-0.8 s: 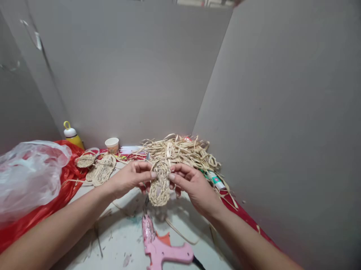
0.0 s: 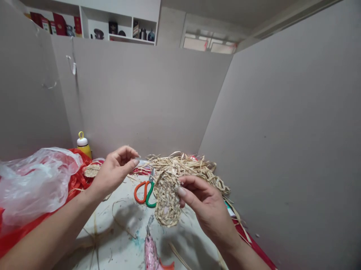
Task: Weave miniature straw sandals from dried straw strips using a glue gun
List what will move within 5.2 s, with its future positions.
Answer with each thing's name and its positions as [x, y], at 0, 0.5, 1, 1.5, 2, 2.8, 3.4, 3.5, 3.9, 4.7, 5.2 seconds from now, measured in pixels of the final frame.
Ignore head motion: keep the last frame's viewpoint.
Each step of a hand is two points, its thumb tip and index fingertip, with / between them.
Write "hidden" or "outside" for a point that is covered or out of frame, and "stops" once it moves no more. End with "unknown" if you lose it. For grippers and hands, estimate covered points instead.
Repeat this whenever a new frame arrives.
woven straw sandal sole with loose tail: [168, 199] [165, 206] [168, 212] [169, 217] [169, 219] [171, 211] [169, 204] [171, 197] [169, 191] [176, 202] [174, 205]
left hand: [141, 159]/[139, 161] [156, 180]/[154, 175] [160, 184]/[162, 178] [160, 185]/[158, 186] [158, 187]/[159, 187] [159, 179]/[163, 180] [163, 185]/[162, 181] [166, 192]/[162, 187] [165, 188]/[159, 188] [164, 196]/[160, 193] [164, 195]/[161, 189]
right hand: [178, 189]/[177, 185] [176, 196]/[175, 191] [175, 199]/[174, 191] [175, 203]/[172, 197] [175, 202]/[168, 193] [174, 196]/[171, 190] [175, 191]/[181, 190] [177, 186]/[184, 186] [179, 185]/[175, 190] [174, 195]/[175, 200] [172, 202]/[172, 201]

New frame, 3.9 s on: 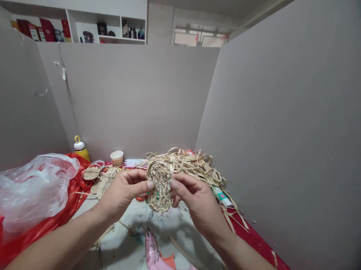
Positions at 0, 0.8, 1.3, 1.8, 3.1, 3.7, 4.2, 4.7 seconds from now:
woven straw sandal sole with loose tail: [159, 186] [166, 196] [163, 199] [164, 204] [161, 194] [164, 196] [166, 203] [167, 208]
left hand: [157, 184]/[152, 185] [156, 191]/[153, 189] [155, 191]/[153, 185] [156, 191]/[154, 189] [154, 182]/[153, 184] [155, 193]/[153, 193] [158, 200]/[154, 201] [161, 204]/[154, 206]
right hand: [169, 180]/[168, 185] [165, 190]/[167, 194] [162, 196]/[163, 195] [162, 199]/[162, 195] [163, 193]/[166, 197] [161, 200]/[167, 199] [162, 205]/[169, 206] [164, 205]/[166, 211]

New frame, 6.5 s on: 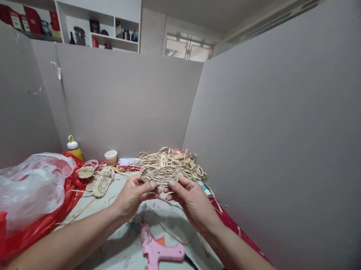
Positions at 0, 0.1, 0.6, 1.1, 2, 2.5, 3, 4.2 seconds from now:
woven straw sandal sole with loose tail: [160, 176] [162, 178] [163, 175] [166, 183] [168, 184] [155, 189] [141, 180] [150, 209]
pink hot glue gun: [154, 250] [154, 250] [154, 250] [154, 250] [154, 250] [154, 250] hidden [192, 197]
left hand: [157, 182]/[157, 179] [155, 178]/[155, 176] [149, 172]/[149, 183] [159, 187]/[157, 189] [140, 159]/[137, 172] [157, 182]/[152, 178] [146, 173]/[142, 170] [164, 207]/[157, 200]
right hand: [169, 181]/[173, 190] [171, 181]/[173, 189] [165, 186]/[163, 185] [166, 192]/[166, 199] [170, 192]/[174, 202] [157, 197]/[161, 206] unknown

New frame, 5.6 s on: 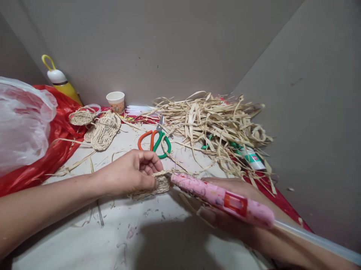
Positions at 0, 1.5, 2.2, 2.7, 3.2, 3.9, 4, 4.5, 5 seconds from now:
woven straw sandal sole with loose tail: [152, 186] [159, 179] [153, 181] [151, 177] [152, 175] [151, 171] [151, 170] [147, 163] [156, 174]
pink hot glue gun: [223, 199] hidden hidden [254, 190] hidden hidden hidden [230, 240] [199, 255]
left hand: [158, 188]/[161, 176] [153, 183]/[162, 164] [158, 175]/[160, 157] [159, 171]/[158, 152] [159, 168]/[159, 148] [158, 164]/[157, 145] [157, 163]/[157, 144] [154, 156]/[153, 137] [157, 173]/[156, 145]

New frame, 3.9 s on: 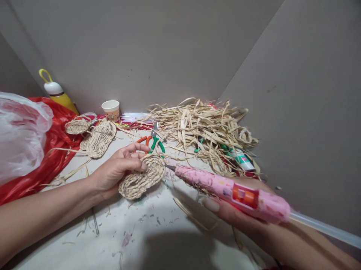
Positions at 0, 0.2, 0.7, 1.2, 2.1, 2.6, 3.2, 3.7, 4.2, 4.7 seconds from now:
woven straw sandal sole with loose tail: [143, 177] [143, 176] [140, 169] [146, 180] [151, 217] [144, 211] [145, 209] [144, 208] [142, 201] [164, 197]
pink hot glue gun: [233, 193] [235, 193] [209, 237] [180, 253] stops
left hand: [149, 170]/[149, 151] [149, 168]/[149, 150] [145, 162]/[145, 144] [147, 178]/[146, 152] [156, 210]/[158, 184] [149, 199]/[150, 184] [149, 201]/[155, 183] [149, 199]/[154, 178] [150, 190]/[149, 168] [148, 158]/[149, 162]
right hand: [204, 197]/[181, 172] [203, 201]/[180, 174] [198, 232]/[207, 244] unknown

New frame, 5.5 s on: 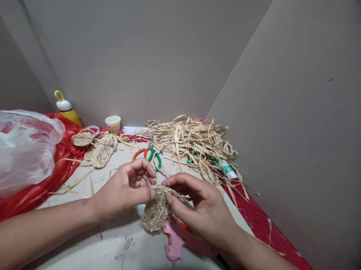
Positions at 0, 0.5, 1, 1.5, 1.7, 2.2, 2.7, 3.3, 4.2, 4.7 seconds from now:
woven straw sandal sole with loose tail: [156, 209] [156, 212] [155, 215] [152, 213] [153, 206] [149, 192] [165, 186] [162, 195] [165, 209] [166, 216]
left hand: [157, 193]/[156, 181] [156, 199]/[157, 186] [156, 198]/[155, 184] [157, 193]/[151, 180] [152, 184]/[148, 173] [144, 172]/[138, 164] [122, 143]/[123, 149] [144, 163]/[144, 156] [156, 192]/[152, 189] [159, 198]/[154, 197]
right hand: [170, 194]/[164, 191] [171, 197]/[166, 194] [171, 199]/[164, 195] [172, 204]/[162, 189] [185, 202]/[182, 164] [155, 196]/[153, 187] [169, 179]/[175, 182] [164, 187]/[164, 189] [159, 200]/[155, 201] [157, 206]/[153, 209]

